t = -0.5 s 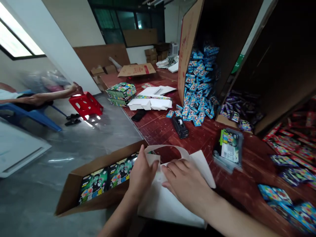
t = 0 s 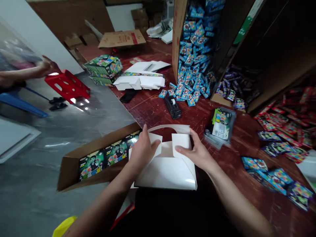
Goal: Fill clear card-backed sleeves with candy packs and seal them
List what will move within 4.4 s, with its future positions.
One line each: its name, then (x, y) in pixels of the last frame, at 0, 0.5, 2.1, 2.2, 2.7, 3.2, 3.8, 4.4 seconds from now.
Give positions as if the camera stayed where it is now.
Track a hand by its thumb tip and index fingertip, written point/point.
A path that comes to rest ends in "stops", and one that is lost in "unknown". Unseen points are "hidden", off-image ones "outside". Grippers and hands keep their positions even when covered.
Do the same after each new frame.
white folding display box: (165, 161) (167, 166) (141, 102) stops
clear sleeve with green card: (221, 125) (221, 125) (221, 125) (223, 123) (203, 150) (249, 166) (241, 153) (234, 143)
left hand: (161, 141)/(149, 125) (152, 148)/(149, 133) (136, 129)/(143, 122) (135, 128)/(142, 121) (204, 132)/(203, 134) (258, 164)/(249, 166) (245, 151)/(239, 154) (236, 144)/(231, 147)
right hand: (177, 148)/(188, 128) (170, 155)/(177, 150) (212, 143)/(212, 131) (217, 142)/(214, 134) (213, 185)/(209, 175) (259, 159)/(261, 149) (246, 148)/(250, 143) (252, 141)/(252, 140)

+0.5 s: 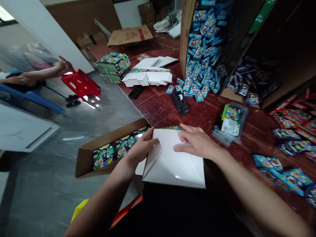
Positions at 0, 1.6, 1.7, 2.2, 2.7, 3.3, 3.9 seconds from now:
white folding display box: (174, 159) (149, 97) stops
clear sleeve with green card: (231, 121) (231, 121) (233, 119) (211, 144) (261, 162) (252, 148) (245, 137)
left hand: (159, 141)/(157, 126) (144, 123)/(150, 116) (143, 122)/(149, 115) (213, 126)/(211, 128) (270, 161)/(260, 163) (256, 147)/(250, 150) (247, 139)/(242, 142)
right hand: (177, 148)/(184, 144) (220, 139)/(221, 126) (226, 138)/(222, 130) (221, 178)/(216, 168) (272, 156)/(275, 146) (258, 144)/(263, 139) (265, 136)/(266, 136)

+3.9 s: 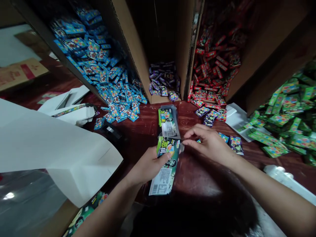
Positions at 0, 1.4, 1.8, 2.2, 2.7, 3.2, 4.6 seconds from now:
clear sleeve with green card: (165, 167) (171, 180) (177, 156) (171, 168) (159, 160) stops
left hand: (175, 154)/(176, 157) (176, 181)/(178, 172) (174, 154)/(175, 155) (118, 101)/(99, 101) (150, 109)/(143, 102) (162, 95)/(163, 85) (203, 184)/(209, 155)
right hand: (185, 141)/(186, 140) (187, 161)/(185, 163) (179, 151)/(182, 150) (176, 154)/(177, 151) (171, 100)/(167, 93) (170, 102)/(169, 96) (230, 203)/(243, 180)

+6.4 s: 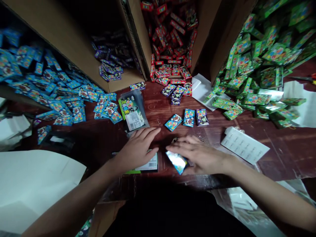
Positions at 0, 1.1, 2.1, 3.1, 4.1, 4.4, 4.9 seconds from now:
clear sleeve with green card: (137, 163) (144, 159) (151, 164) (153, 157) (159, 151) (163, 143) (168, 143)
purple candy pack: hidden hidden (176, 157) (177, 153) (182, 149) hidden hidden
blue candy pack: (177, 161) (167, 157) hidden hidden hidden hidden hidden
left hand: (156, 149)/(160, 131) (146, 173)/(143, 151) (152, 176)/(154, 153) (154, 171)/(153, 145) (157, 163)/(161, 139) (164, 153)/(164, 131) (190, 92)/(194, 79)
right hand: (183, 169)/(168, 145) (170, 171)/(165, 149) (181, 167)/(171, 148) (184, 167)/(174, 143) (187, 159)/(176, 139) (189, 154)/(184, 132) (225, 97)/(224, 96)

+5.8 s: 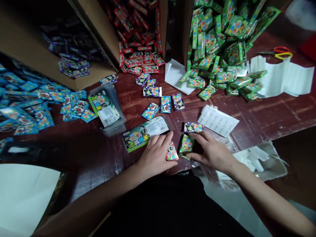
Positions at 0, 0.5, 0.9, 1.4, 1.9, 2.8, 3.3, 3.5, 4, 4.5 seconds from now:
clear sleeve with green card: (145, 134) (145, 134) (145, 134) (145, 134) (145, 134) (144, 151) (145, 150) (144, 145) (163, 148) (161, 150)
red candy pack: (172, 152) (175, 153) (170, 150) (179, 151) (178, 150) (167, 150) hidden hidden hidden hidden
green candy pack: (186, 146) (194, 147) (198, 148) (193, 145) (188, 151) (172, 149) (168, 148) (165, 139) hidden hidden
left hand: (176, 163)/(175, 133) (178, 160)/(175, 132) (173, 161)/(172, 147) (181, 161)/(180, 145) (180, 164)/(177, 136) (147, 162)/(149, 139) (148, 161)/(149, 138) (148, 157)/(146, 134) (161, 133)/(156, 117) (152, 129)/(155, 127)
right hand: (188, 155)/(189, 134) (191, 156)/(196, 135) (193, 158)/(201, 135) (191, 158)/(199, 135) (186, 168)/(178, 134) (169, 164)/(162, 133) (170, 157)/(161, 140) (169, 155)/(165, 133) (169, 126)/(165, 119) (172, 132)/(173, 119)

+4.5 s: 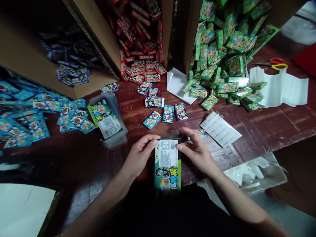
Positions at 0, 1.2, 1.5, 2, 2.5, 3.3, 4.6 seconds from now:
clear sleeve with green card: (167, 166) (171, 163) (183, 164) (198, 159) (198, 159) (177, 161) (159, 151)
left hand: (158, 142)/(160, 139) (170, 139)/(170, 139) (191, 139)/(189, 139) (216, 139)/(217, 140) (215, 141)/(215, 141) (180, 143)/(176, 137) unknown
right hand: (179, 147)/(179, 132) (185, 141)/(182, 142) (217, 121)/(214, 115) (218, 114)/(216, 115) (222, 106)/(221, 105) (196, 137)/(195, 137) (171, 134)/(191, 104)

